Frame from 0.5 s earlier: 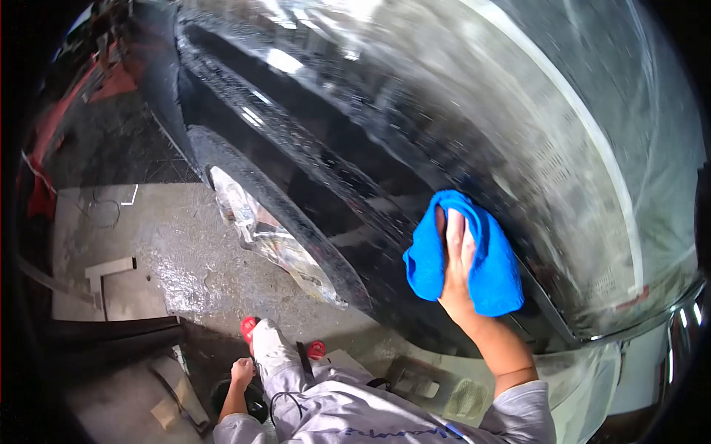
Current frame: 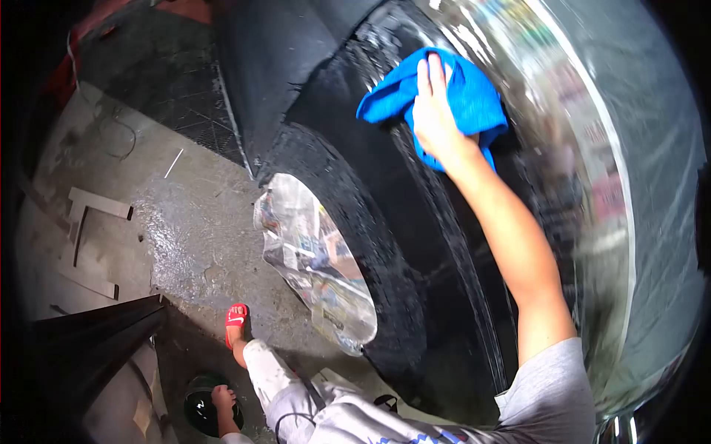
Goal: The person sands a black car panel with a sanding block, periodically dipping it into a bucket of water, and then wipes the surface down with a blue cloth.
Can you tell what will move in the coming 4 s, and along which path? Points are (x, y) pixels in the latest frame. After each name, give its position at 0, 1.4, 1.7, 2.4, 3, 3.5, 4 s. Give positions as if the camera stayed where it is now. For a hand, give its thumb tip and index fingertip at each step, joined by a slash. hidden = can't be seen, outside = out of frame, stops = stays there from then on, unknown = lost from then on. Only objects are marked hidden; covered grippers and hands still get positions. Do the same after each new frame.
blue cloth: (442, 102) (296, 188) (303, 130) (304, 135) (413, 378) (405, 240) (484, 414)
left hand: (224, 382)/(227, 382) (218, 395)/(222, 396) (208, 401)/(212, 402) (205, 383)/(209, 383) (239, 420)/(242, 421) (239, 433)/(241, 435) (250, 441)/(252, 443)
right hand: (426, 101)/(426, 65) (299, 196)/(291, 178) (303, 149)/(299, 136) (301, 153)/(296, 129) (414, 378)/(406, 368) (394, 250)/(400, 223) (476, 413)/(486, 403)

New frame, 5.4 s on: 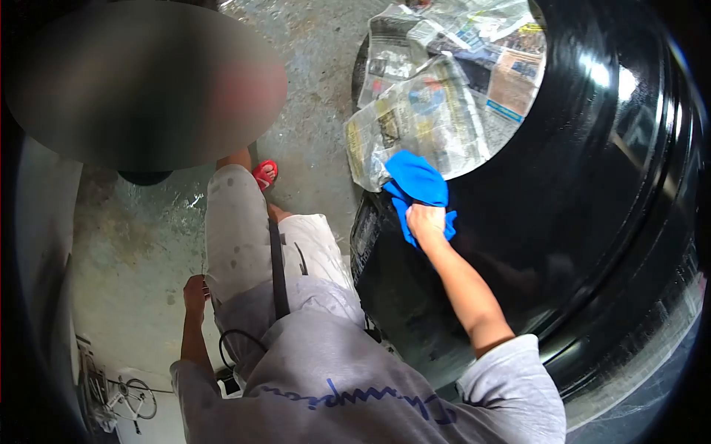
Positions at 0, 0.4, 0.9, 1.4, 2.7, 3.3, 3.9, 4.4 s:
blue cloth: (419, 191) (412, 200) (498, 345) (445, 355) outside (462, 419) (601, 329) (676, 120)
left hand: (201, 275)/(205, 276) (203, 313)/(205, 311) (186, 219)/(189, 218) (238, 175)/(237, 173) (332, 212)/(321, 211) (297, 196)/(289, 199) (187, 164)/(188, 172) (148, 94)/(154, 95)
right hand: (409, 207)/(418, 186) (410, 208)/(415, 200) (487, 346)/(505, 341) (456, 343)/(457, 342) outside (469, 418)/(470, 420) (611, 310)/(625, 306) unknown

